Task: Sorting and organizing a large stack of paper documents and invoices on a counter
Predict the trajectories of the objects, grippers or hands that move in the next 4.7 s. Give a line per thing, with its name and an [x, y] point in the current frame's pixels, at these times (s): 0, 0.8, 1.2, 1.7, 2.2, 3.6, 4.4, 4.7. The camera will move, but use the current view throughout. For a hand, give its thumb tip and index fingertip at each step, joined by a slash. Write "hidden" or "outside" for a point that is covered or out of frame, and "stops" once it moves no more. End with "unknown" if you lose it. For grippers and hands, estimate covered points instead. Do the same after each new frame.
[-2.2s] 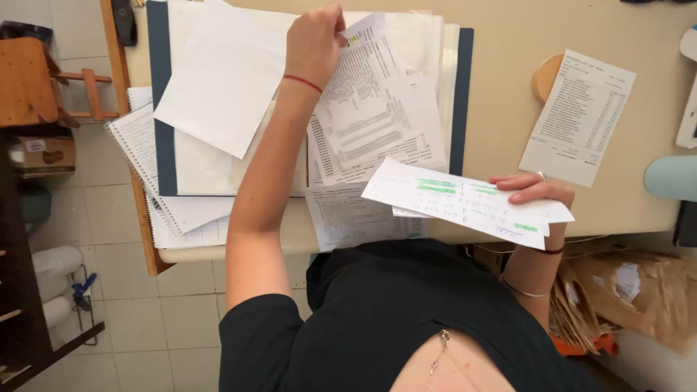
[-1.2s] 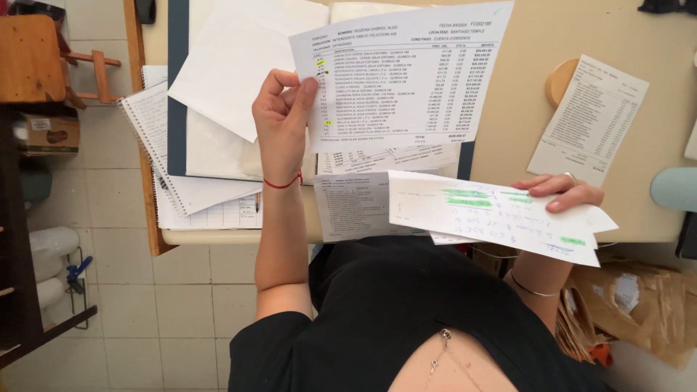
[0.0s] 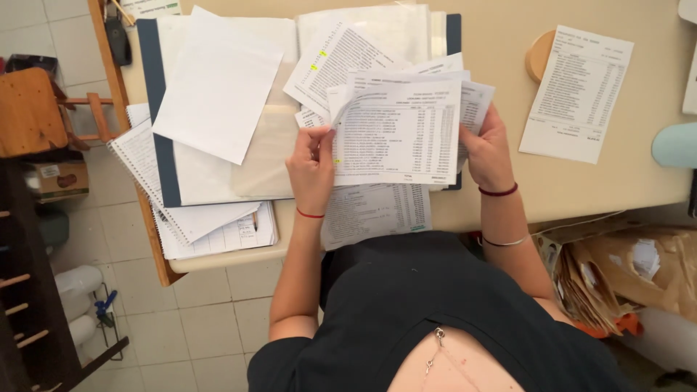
stack of printed invoices with green highlights: [419, 122] [417, 122] [495, 100] [540, 95] [527, 88] [369, 121] [390, 119] [445, 114]
invoice with yellow marks and a black scribble: [394, 131] [416, 140] [487, 115] [523, 106] [515, 106] [440, 109] [401, 130] [440, 121]
invoice with two yellow marks: [343, 68] [343, 68] [343, 68] [343, 68] [343, 68] [263, 78] [356, 83] hidden
plain printed invoice: [313, 118] [313, 118] [313, 118] [313, 118] [313, 118] [313, 118] [313, 118] [330, 129]
left hand: [329, 134]/[329, 133] [399, 201]/[399, 191] [406, 223]/[401, 218] [436, 304]/[419, 284] [346, 77]/[323, 67] [231, 132]/[225, 134] [347, 135]/[315, 112] [328, 128]/[300, 110]
right hand: [447, 121]/[464, 93] [457, 125]/[482, 98] [526, 118]/[563, 102] [568, 118]/[611, 93] [550, 122]/[573, 98] [506, 108]/[505, 108] [430, 105]/[453, 75] [464, 108]/[477, 94]

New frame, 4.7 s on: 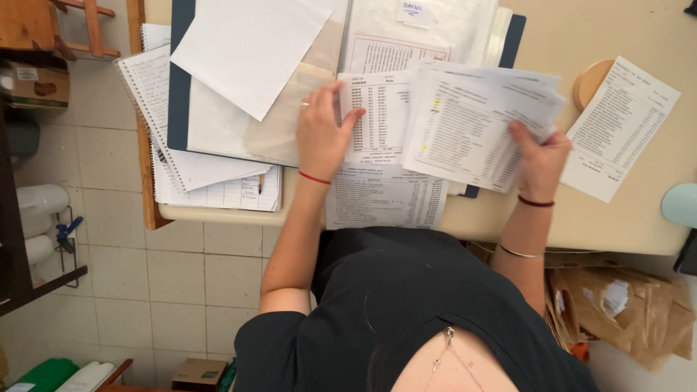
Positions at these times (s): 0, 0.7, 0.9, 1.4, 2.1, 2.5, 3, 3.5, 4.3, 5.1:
stack of printed invoices with green highlights: [485, 123] [595, 120] [592, 122] [609, 125] [559, 118] [559, 133] [541, 142] [541, 154] [475, 138] [448, 111]
invoice with yellow marks and a black scribble: [477, 128] [570, 125] [568, 128] [585, 132] [540, 128] [540, 138] [518, 148] [520, 158] [460, 146] [447, 108]
plain printed invoice: [379, 114] [399, 65] [348, 76] [413, 96] [431, 106] [457, 57] [444, 96] [438, 123] [415, 76] [445, 162]
left hand: [365, 110]/[340, 84] [330, 80]/[315, 50] [264, 70]/[275, 55] [461, 141]/[461, 142] [379, 93]/[350, 47] [334, 75]/[343, 66] [333, 81]/[343, 67] [341, 94]/[348, 82] [322, 95]/[317, 86] [344, 133]/[351, 129]
right hand: [505, 122]/[523, 111] [598, 152]/[619, 124] [599, 158]/[617, 131] [602, 160]/[618, 127] [575, 141]/[590, 122] [581, 151]/[596, 129] [570, 160]/[589, 138] [572, 171]/[586, 147] [515, 146]/[535, 120] [494, 135]/[500, 120]

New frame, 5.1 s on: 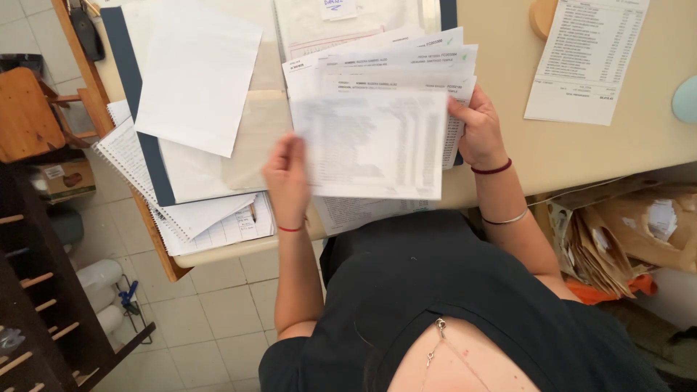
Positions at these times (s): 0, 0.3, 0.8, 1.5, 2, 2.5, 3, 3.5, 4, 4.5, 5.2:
stack of printed invoices with green highlights: [392, 87] [390, 89] [390, 90] [398, 111] [479, 202] [508, 148] [546, 89] [531, 83] [502, 70] [476, 72] [373, 135]
invoice with yellow marks and a black scribble: [392, 84] [397, 89] [397, 88] [396, 84] hidden hidden hidden hidden hidden hidden [328, 138]
plain printed invoice: [372, 145] [393, 149] [396, 147] [400, 144] [441, 133] [485, 121] [538, 107] [527, 102] [498, 94] [479, 94] [395, 143]
invoice with yellow-highlighted handwritten note: hidden hidden hidden hidden [359, 92] [226, 88] [328, 105] [329, 104] [331, 104] [329, 99] [268, 91]
left hand: [296, 141]/[302, 136] [324, 150]/[324, 136] [327, 148]/[324, 131] [330, 140]/[317, 118] [307, 112]/[285, 97] [229, 86]/[259, 84] [369, 109]/[360, 87] [284, 139]/[259, 128] [313, 139]/[258, 112] [280, 130]/[275, 128] [237, 139]/[240, 135]
right hand: [447, 95]/[448, 78] [449, 94]/[449, 76] [448, 93]/[447, 76] [437, 111]/[444, 87] [555, 182]/[514, 165] [535, 125]/[543, 96] [572, 106]/[593, 71] [568, 95]/[587, 60] [544, 92]/[559, 57] [512, 88]/[533, 66] [442, 111]/[452, 103]

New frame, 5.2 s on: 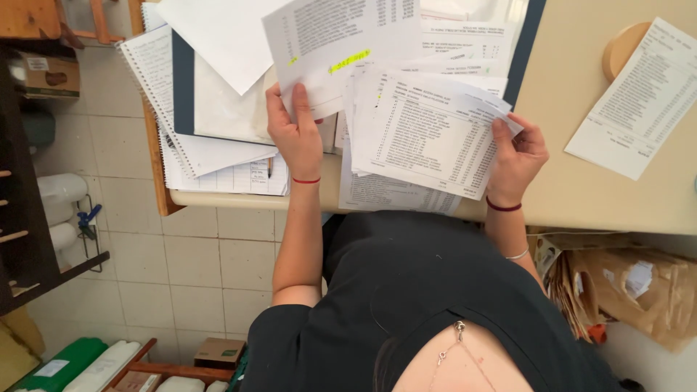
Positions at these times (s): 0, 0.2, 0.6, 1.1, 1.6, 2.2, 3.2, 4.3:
invoice with yellow marks and a black scribble: [376, 114] [382, 120] [426, 115] [426, 115] [435, 146] hidden hidden hidden
invoice with two yellow marks: hidden hidden hidden hidden [419, 108] [373, 113] hidden [398, 105]
plain printed invoice: [438, 139] [443, 143] [446, 172] [440, 172] [437, 176] [448, 152] [440, 149] [448, 150]
invoice with yellow-highlighted handwritten note: [343, 46] [318, 44] [269, 53] [338, 73] [321, 67] hidden hidden hidden
left hand: [296, 86]/[297, 84] [278, 89]/[275, 83] [242, 105]/[225, 95] [296, 121]/[289, 113] [283, 114]/[273, 105] [383, 154]/[381, 145] [381, 116]/[371, 102] [381, 116]/[359, 85]
right hand: [497, 121]/[510, 117] [502, 125]/[511, 124] [508, 146]/[509, 153] [500, 141]/[511, 139] [485, 137]/[496, 137] [494, 122]/[512, 113] [499, 129]/[510, 133] [510, 129]/[519, 125]

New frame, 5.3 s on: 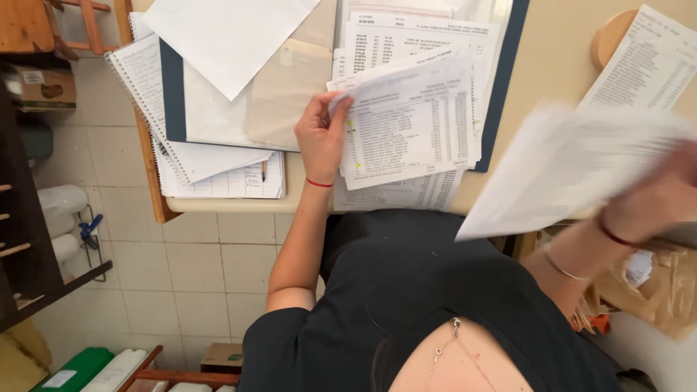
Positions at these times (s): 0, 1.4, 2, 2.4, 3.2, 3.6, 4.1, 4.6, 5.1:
stack of printed invoices with green highlights: [405, 120] [413, 131] [420, 142] [463, 188] [433, 184] [423, 164] [446, 156] [448, 141] [461, 137]
plain printed invoice: [566, 169] [422, 140] [426, 147] hidden hidden hidden hidden [445, 184] [464, 173]
creased printed invoice: [419, 41] [419, 41] [419, 41] [419, 41] [447, 87] [425, 11] outside [333, 14] [335, 21]
left hand: [348, 100]/[343, 101] [362, 99]/[364, 114] [368, 116]/[345, 67] [394, 205]/[412, 183] [431, 103]/[440, 34] [372, 9]/[366, 15] [307, 55]/[291, 46] [324, 84]/[310, 72] [327, 84]/[313, 68]
right hand: [692, 142]/[692, 151] [477, 106]/[492, 105] [465, 126]/[510, 86] [481, 192]/[473, 179] [473, 194]/[466, 184] [464, 177]/[459, 168] [487, 152]/[497, 144] [478, 133]/[484, 128] [494, 127]/[501, 120]

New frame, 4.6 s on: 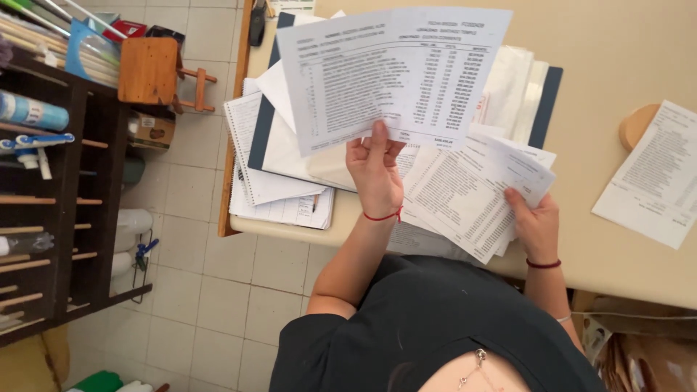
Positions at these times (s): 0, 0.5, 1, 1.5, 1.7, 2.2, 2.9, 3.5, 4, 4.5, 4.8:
stack of printed invoices with green highlights: [479, 191] [492, 188] [472, 152] [472, 152] [472, 152] [472, 152] [472, 152] [472, 152] [472, 152] [479, 140] [480, 141]
invoice with yellow marks and a black scribble: hidden hidden hidden hidden hidden hidden [479, 151] [479, 151] [479, 151] [463, 125] [464, 136]
plain printed invoice: [468, 201] [485, 195] [489, 133] [489, 133] [489, 133] [468, 132] [482, 155] [504, 155] [476, 122] [459, 119] [461, 127]
creased printed invoice: [392, 78] [393, 83] [320, 88] [460, 175] [495, 256] [428, 212] [588, 248] [518, 165] [455, 182] [423, 177] [419, 182]
left hand: [378, 127]/[369, 118] [381, 126]/[372, 115] [343, 137]/[334, 140] [425, 192]/[423, 195] [420, 169]/[441, 174] [423, 122]/[417, 125] [410, 169]/[403, 178] [426, 158]/[423, 157] [414, 155]/[435, 149] [441, 123]/[428, 102] [439, 151]/[436, 145]
right hand: [507, 185]/[513, 182] [522, 182]/[529, 177] [526, 150]/[583, 130] [502, 205]/[519, 172] [537, 228]/[514, 217] [451, 198]/[450, 200] [651, 234]/[618, 215] [552, 180]/[557, 169] [461, 172]/[459, 174] [450, 140]/[452, 146] [456, 143]/[454, 157]

